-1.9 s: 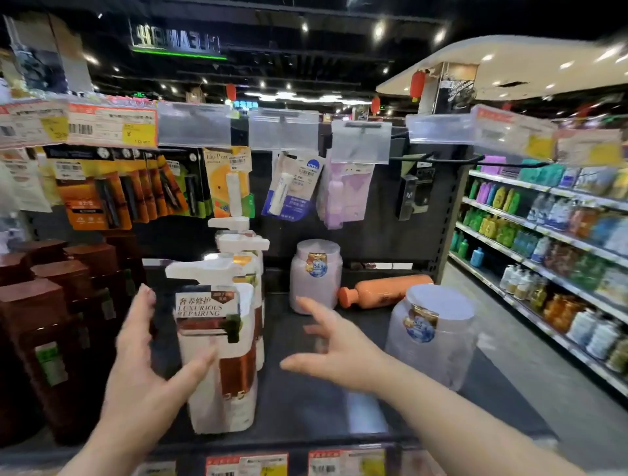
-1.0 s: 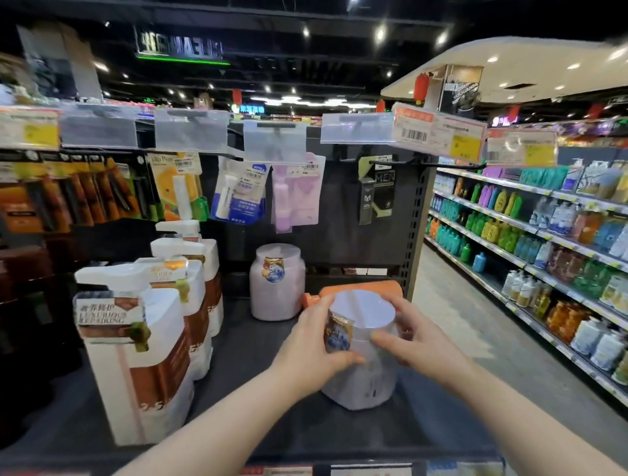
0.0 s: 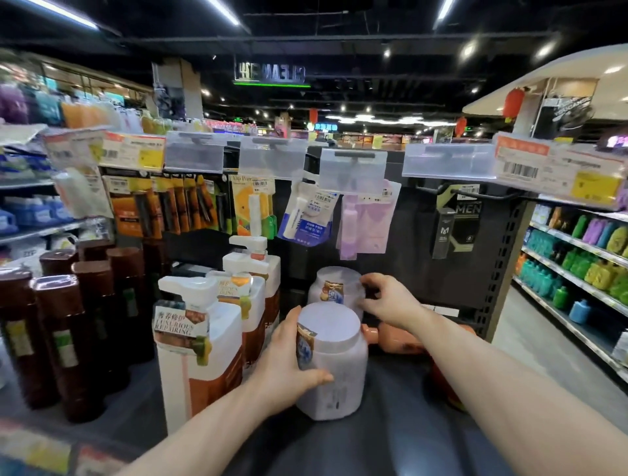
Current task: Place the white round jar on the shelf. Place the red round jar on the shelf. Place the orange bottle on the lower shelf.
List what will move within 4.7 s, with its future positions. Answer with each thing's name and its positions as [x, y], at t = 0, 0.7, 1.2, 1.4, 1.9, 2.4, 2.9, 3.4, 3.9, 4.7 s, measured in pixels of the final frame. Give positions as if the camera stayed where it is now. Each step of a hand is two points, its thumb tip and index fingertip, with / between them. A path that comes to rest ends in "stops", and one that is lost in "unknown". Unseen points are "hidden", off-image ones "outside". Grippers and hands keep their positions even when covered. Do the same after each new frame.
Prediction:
white round jar: [338, 291] [338, 295] [338, 293] [341, 303] stops
red round jar: [446, 385] [446, 385] [446, 385] [446, 385] [467, 407] [456, 469] [439, 470] [434, 467] outside [423, 468]
orange bottle: [404, 339] [404, 339] [404, 339] [404, 339] [404, 339] [404, 339] [428, 360] [442, 372] [519, 371] hidden
left hand: [336, 370]/[300, 296] [333, 366]/[296, 295] [332, 367]/[292, 295] [332, 364]/[284, 289] [404, 406]/[399, 365] [426, 472]/[406, 375] outside/[413, 400] outside/[413, 400] outside/[430, 402] unknown
right hand: [356, 302]/[358, 278] [322, 300]/[342, 273] [349, 301]/[354, 277] [414, 314]/[416, 303] [467, 414]/[459, 381] outside/[422, 414] [440, 374]/[431, 340] [444, 395]/[428, 356] [492, 391]/[507, 335] unknown

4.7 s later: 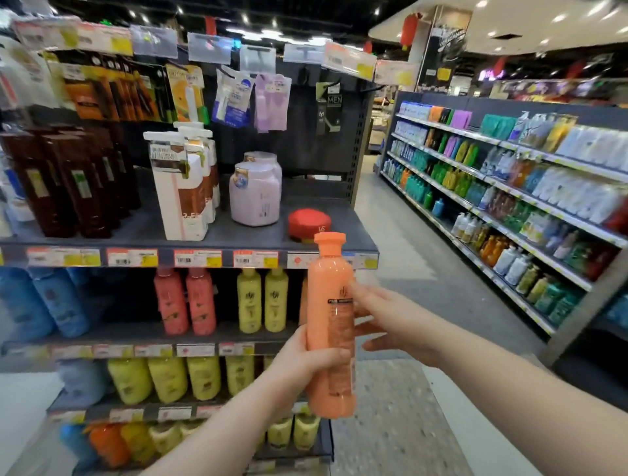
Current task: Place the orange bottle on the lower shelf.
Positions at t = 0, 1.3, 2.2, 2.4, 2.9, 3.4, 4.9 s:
orange bottle: [331, 326] [517, 367] [569, 368] [560, 357] [502, 305] [430, 261] [352, 253]
left hand: [353, 357]/[340, 324] [608, 390]/[561, 354] outside outside/[605, 347] [541, 305]/[516, 292] [429, 252]/[428, 255] [355, 273]/[334, 271]
right hand: [342, 280]/[333, 300] [582, 348]/[534, 335] outside/[588, 330] outside/[584, 324] [523, 297]/[515, 277] [437, 252]/[434, 239] [360, 253]/[352, 240]

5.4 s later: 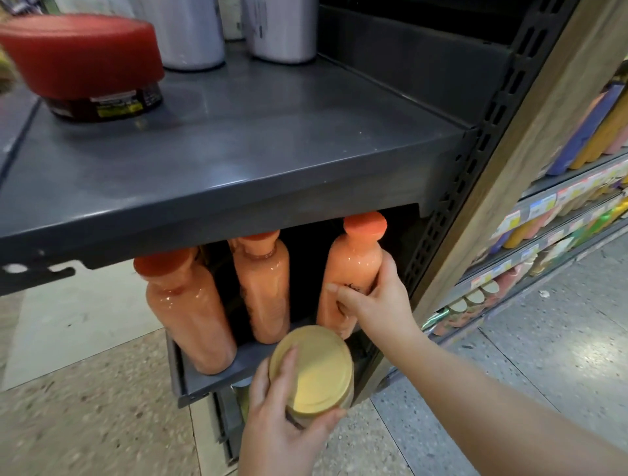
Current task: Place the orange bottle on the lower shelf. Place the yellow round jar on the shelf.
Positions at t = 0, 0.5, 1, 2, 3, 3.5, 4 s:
red round jar: [88, 65] [88, 65] [88, 65] [88, 65] [105, 49] [163, 102] [189, 129]
orange bottle: [349, 277] [319, 268] [319, 267] hidden [68, 263] hidden hidden
yellow round jar with gold lid: [312, 375] [283, 375] [276, 383] hidden outside outside outside
left hand: [353, 432]/[292, 337] [316, 405]/[270, 337] [311, 415]/[265, 345] unknown
right hand: [326, 284]/[359, 246] [294, 277]/[331, 240] [308, 290]/[333, 251] unknown

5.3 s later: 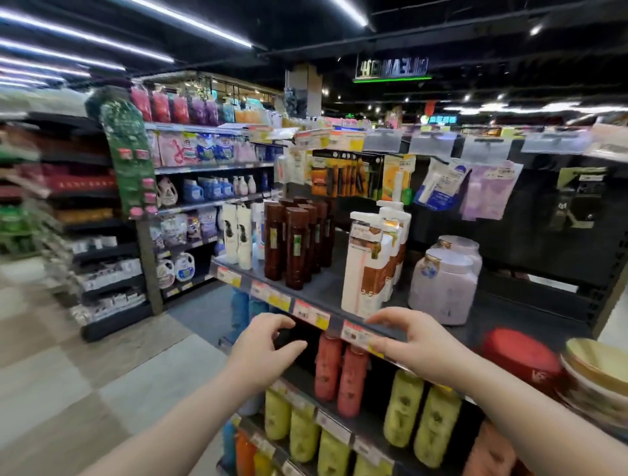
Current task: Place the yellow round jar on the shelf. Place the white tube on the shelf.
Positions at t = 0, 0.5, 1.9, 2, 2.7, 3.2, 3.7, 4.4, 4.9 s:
white tube with black portrait: hidden hidden hidden hidden hidden [255, 217] [240, 219] stops
left hand: [304, 335]/[298, 316] [230, 307]/[223, 290] [230, 174]/[234, 170] [231, 176]/[236, 174] [263, 204]/[273, 196] [260, 200]/[262, 202] [248, 205]/[244, 205] [248, 212]/[250, 209] [247, 212]/[249, 209]
right hand: [365, 336]/[358, 318] [276, 303]/[275, 289] [244, 179]/[253, 181] [246, 183]/[255, 185] [250, 204]/[259, 203] [260, 209]/[270, 207] [258, 211]/[268, 210] stops

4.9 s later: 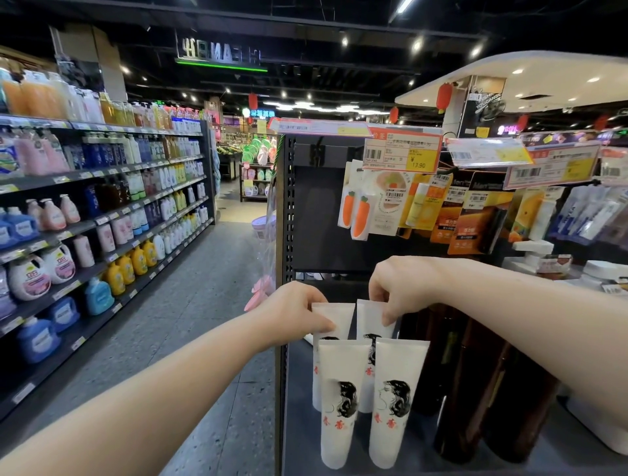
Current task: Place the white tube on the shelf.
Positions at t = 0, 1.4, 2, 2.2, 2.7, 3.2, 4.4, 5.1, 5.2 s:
white tube with black portrait: [331, 346] [326, 347] [326, 347] [326, 347] [326, 347] [327, 345] [315, 334] stops
white tube with black portrait: hidden [310, 328] [321, 291] [321, 296] [325, 297] [325, 296] hidden [334, 291] [334, 291]
left hand: [337, 324]/[334, 315] [294, 307]/[277, 295] [320, 278]/[318, 260] [320, 284]/[320, 264] [314, 280]/[317, 282] [329, 312]/[331, 314] [382, 306]/[371, 285] outside outside
right hand: [376, 319]/[367, 302] [319, 286]/[320, 287] [323, 278]/[322, 260] [321, 276]/[322, 270] [326, 291]/[320, 281] [329, 291]/[323, 281] [399, 319]/[388, 307] outside outside

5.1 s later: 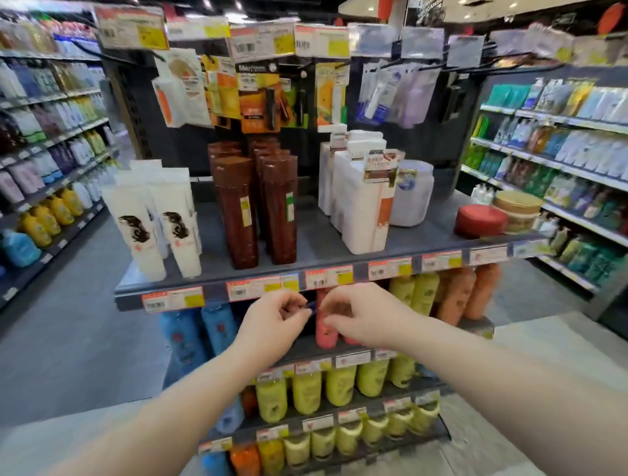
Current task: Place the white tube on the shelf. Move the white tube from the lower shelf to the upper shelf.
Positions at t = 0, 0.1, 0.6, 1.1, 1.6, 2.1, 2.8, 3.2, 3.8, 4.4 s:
white tube with black portrait: [311, 307] [311, 307] [311, 307] [311, 307] [313, 307] [294, 322] [294, 337] [295, 317] [178, 232] [112, 92]
left hand: [308, 309]/[309, 305] [312, 316]/[312, 310] [302, 335]/[298, 323] [300, 333]/[290, 318] [307, 325]/[307, 309] [284, 325]/[289, 321] [283, 324]/[294, 328] [309, 348]/[305, 317] [218, 273]/[211, 245] [98, 124]/[100, 118]
right hand: [323, 316]/[316, 309] [327, 320]/[320, 310] [313, 330]/[313, 319] [308, 342]/[306, 334] [303, 341]/[299, 333] [297, 341]/[297, 319] [288, 337]/[291, 328] [284, 312]/[288, 305] [168, 167]/[169, 170] [108, 46]/[112, 52]

